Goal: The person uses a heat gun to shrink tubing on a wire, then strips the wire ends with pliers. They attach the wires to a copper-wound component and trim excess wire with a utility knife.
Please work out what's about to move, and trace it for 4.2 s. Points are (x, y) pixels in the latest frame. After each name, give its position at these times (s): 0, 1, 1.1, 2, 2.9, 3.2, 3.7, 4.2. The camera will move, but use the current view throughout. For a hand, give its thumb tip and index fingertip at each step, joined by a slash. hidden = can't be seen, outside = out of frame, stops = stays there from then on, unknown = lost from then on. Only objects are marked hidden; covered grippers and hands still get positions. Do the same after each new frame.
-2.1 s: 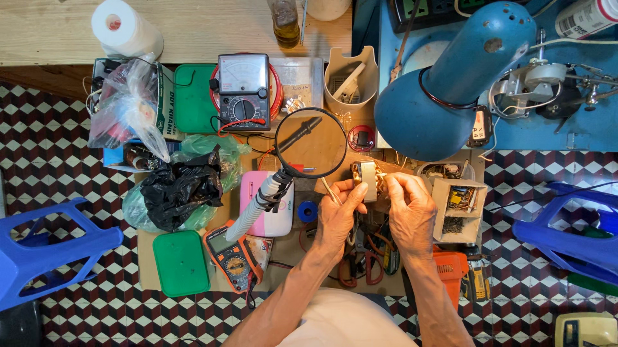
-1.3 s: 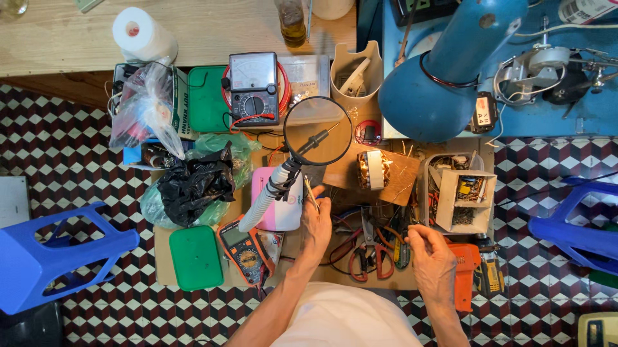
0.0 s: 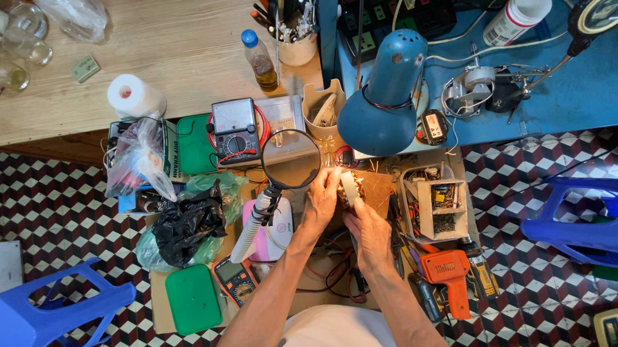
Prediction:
left hand: (337, 164)/(342, 167) (341, 210)/(322, 191) (346, 214)/(325, 196) (344, 197)/(342, 194) stops
right hand: (360, 199)/(349, 194) (368, 174)/(364, 170) (366, 172)/(364, 166) (442, 255)/(429, 258) (374, 259)/(377, 259) (388, 255)/(401, 240) (394, 250)/(406, 242) (392, 258)/(415, 240)

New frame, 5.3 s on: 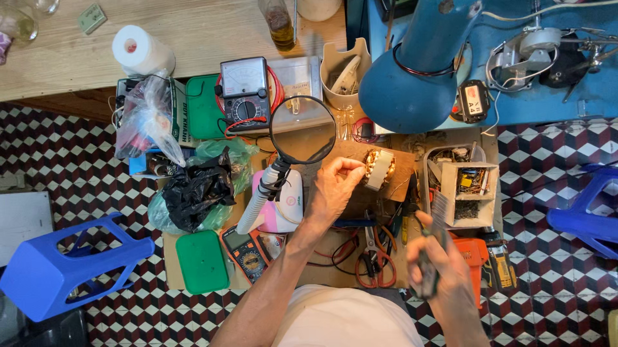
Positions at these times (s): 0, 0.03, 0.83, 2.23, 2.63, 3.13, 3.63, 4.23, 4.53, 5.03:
green and black utility knife: (432, 246) (418, 240) (390, 219) (393, 217) (399, 217) (399, 223) (400, 222) (397, 221) (392, 217) (385, 221)
left hand: (364, 166)/(363, 165) (364, 167)/(363, 166) (362, 174)/(361, 169) (364, 179)/(355, 169) (358, 198)/(350, 189) (366, 181)/(359, 178) (365, 180)/(358, 183) (352, 168)/(350, 172) (368, 172)/(359, 160) (362, 168)/(360, 168)
right hand: (432, 246)/(424, 218) (427, 230)/(411, 208) (392, 190)/(383, 172) (398, 190)/(381, 178) (390, 197)/(385, 183) (390, 202)/(385, 189) (390, 202)/(385, 189) (402, 195)/(386, 183) (394, 192)/(393, 169) (382, 190)/(374, 169)

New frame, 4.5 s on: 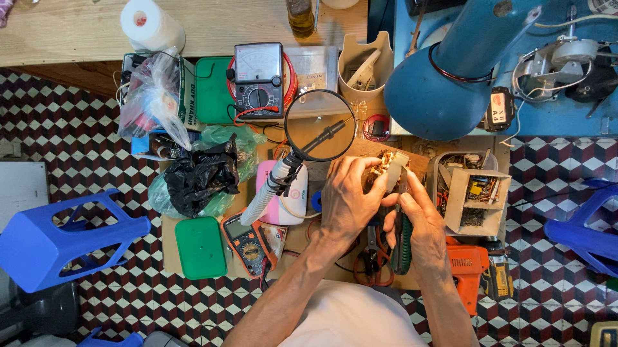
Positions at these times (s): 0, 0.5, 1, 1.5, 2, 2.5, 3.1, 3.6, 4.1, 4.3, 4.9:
green and black utility knife: (402, 222) (394, 225) (425, 233) (431, 235) (423, 227) (400, 214) (394, 218) stops
left hand: (382, 174)/(373, 161) (375, 168)/(372, 168) (364, 180)/(356, 165) (379, 172)/(373, 156) (382, 171)/(377, 163) (376, 168)/(374, 166) stops
right hand: (407, 197)/(406, 172) (395, 193)/(387, 171) (433, 218)/(417, 209) (435, 228)/(416, 225) (437, 218)/(417, 205) (405, 193)/(401, 172) (399, 192)/(386, 173) stops

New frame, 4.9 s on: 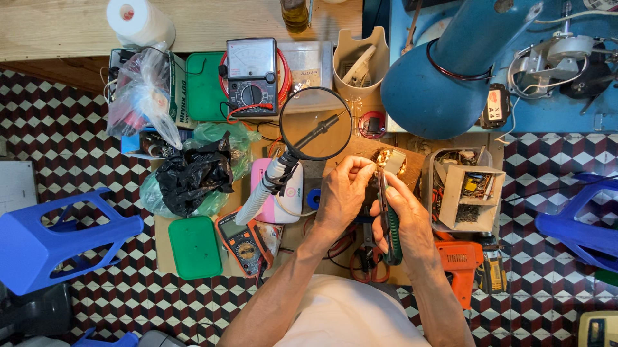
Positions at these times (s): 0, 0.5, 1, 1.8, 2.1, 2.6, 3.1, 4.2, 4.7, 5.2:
copper-wound motor stator: (391, 164) (392, 164) (391, 164) (390, 163) (390, 163) (390, 163) (391, 163) (387, 167) (387, 176) (387, 173)
green and black utility knife: (389, 218) (387, 217) (388, 218) (386, 217) (385, 217) (386, 218) (387, 220) (417, 172) (414, 221) (431, 205)
left hand: (370, 166)/(370, 167) (370, 166)/(371, 167) (370, 166)/(371, 166) (370, 166)/(371, 166) (370, 166)/(371, 167) (371, 166)/(370, 166) (370, 166)/(370, 166) (390, 207)/(372, 188) (392, 197)/(366, 157) (402, 193)/(379, 143)
right hand: (392, 191)/(381, 172) (389, 191)/(382, 171) (391, 190)/(381, 171) (387, 192)/(381, 173) (387, 192)/(383, 173) (389, 194)/(385, 172) (388, 194)/(385, 173) (398, 168)/(411, 144) (416, 193)/(406, 184) (430, 208)/(425, 186)

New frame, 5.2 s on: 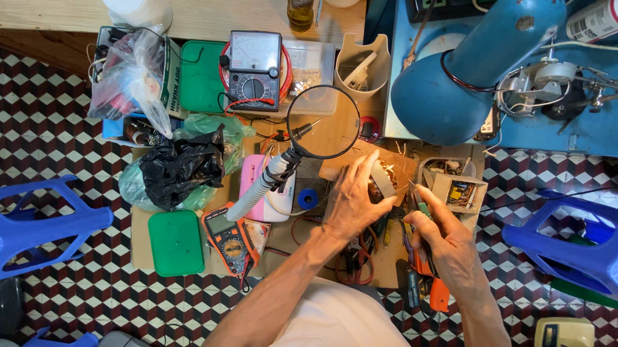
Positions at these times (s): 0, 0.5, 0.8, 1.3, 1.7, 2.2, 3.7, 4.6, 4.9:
copper-wound motor stator: (381, 179) (373, 179) (372, 178) (369, 180) (370, 180) (370, 179) (375, 177) stops
green and black utility knife: (422, 212) (409, 244) (408, 244) (400, 241) (396, 240) (408, 240) (411, 232) stops
left hand: (394, 199)/(376, 150) (382, 191)/(374, 155) (381, 184)/(371, 160) (379, 185)/(369, 163) (380, 185)/(370, 162) (382, 183)/(372, 162) (384, 180)/(375, 159) stops
right hand: (421, 214)/(416, 193) (410, 210)/(398, 196) (405, 208)/(395, 187) (395, 211)/(387, 191) (392, 207)/(384, 189) (401, 197)/(386, 185) (405, 194)/(392, 183) stops

